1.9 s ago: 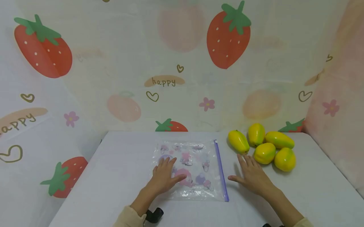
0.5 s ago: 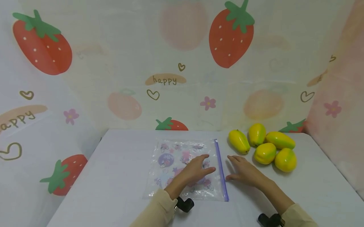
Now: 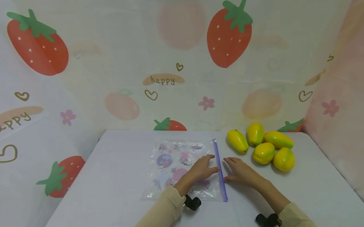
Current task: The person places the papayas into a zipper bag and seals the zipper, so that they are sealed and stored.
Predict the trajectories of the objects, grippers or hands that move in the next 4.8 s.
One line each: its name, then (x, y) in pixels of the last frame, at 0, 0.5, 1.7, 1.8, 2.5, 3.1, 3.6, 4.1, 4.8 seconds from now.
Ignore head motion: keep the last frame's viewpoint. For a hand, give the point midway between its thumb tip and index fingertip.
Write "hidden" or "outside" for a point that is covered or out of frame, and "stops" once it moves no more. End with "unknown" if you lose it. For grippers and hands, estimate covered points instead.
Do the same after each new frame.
left hand: (212, 159) (213, 160) (211, 164) (211, 165) (210, 164) (208, 166) stops
right hand: (219, 165) (216, 165) (212, 167) (212, 167) (212, 167) (212, 167) (213, 167) (213, 164) (221, 148)

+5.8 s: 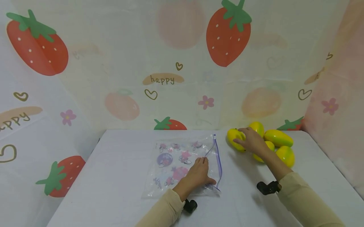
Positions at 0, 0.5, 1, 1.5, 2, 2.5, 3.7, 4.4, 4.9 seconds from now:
yellow-green papaya: (238, 140) (238, 140) (237, 140) (237, 140) (237, 140) (237, 139) (234, 142) (228, 150) (222, 155)
right hand: (231, 134) (229, 132) (229, 131) (229, 132) (230, 133) (230, 133) (227, 135) (221, 143) (215, 148)

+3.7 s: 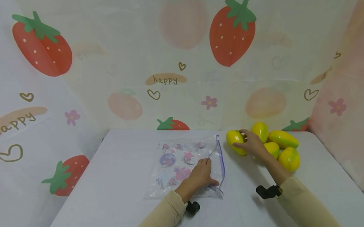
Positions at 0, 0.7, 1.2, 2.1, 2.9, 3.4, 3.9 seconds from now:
yellow-green papaya: (237, 143) (231, 151) (226, 156) (222, 156) (220, 156) stops
right hand: (230, 136) (224, 144) (219, 149) stops

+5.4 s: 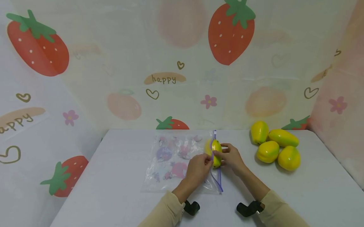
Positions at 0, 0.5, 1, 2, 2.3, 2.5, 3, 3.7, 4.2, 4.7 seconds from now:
yellow-green papaya: (214, 153) (212, 151) (209, 150) (200, 150) stops
right hand: (213, 146) (212, 145) (211, 148) (212, 145) (216, 143) (218, 142) (221, 142) (231, 139) (241, 135) (253, 139)

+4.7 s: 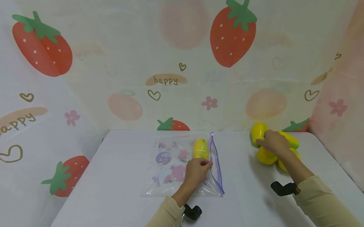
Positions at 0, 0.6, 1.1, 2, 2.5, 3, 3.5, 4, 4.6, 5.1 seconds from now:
yellow-green papaya: (268, 154) (268, 154) (269, 154) (269, 154) (268, 154) (266, 152) (254, 153) (240, 153) (225, 154) (219, 155)
right hand: (254, 141) (258, 144) (256, 148) (257, 146) (256, 146) (254, 144) (244, 146) (232, 147) (219, 148) (213, 148)

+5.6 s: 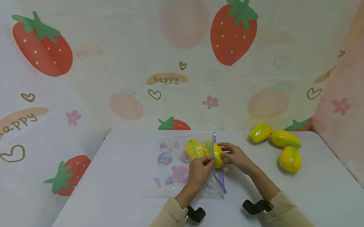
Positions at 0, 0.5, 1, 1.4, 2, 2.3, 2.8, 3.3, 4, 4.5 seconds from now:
yellow-green papaya: (214, 154) (208, 153) (204, 152) stops
right hand: (214, 147) (211, 151) (211, 149) (215, 148) (224, 144) (231, 142) (249, 139) (268, 139) (286, 145) (281, 150)

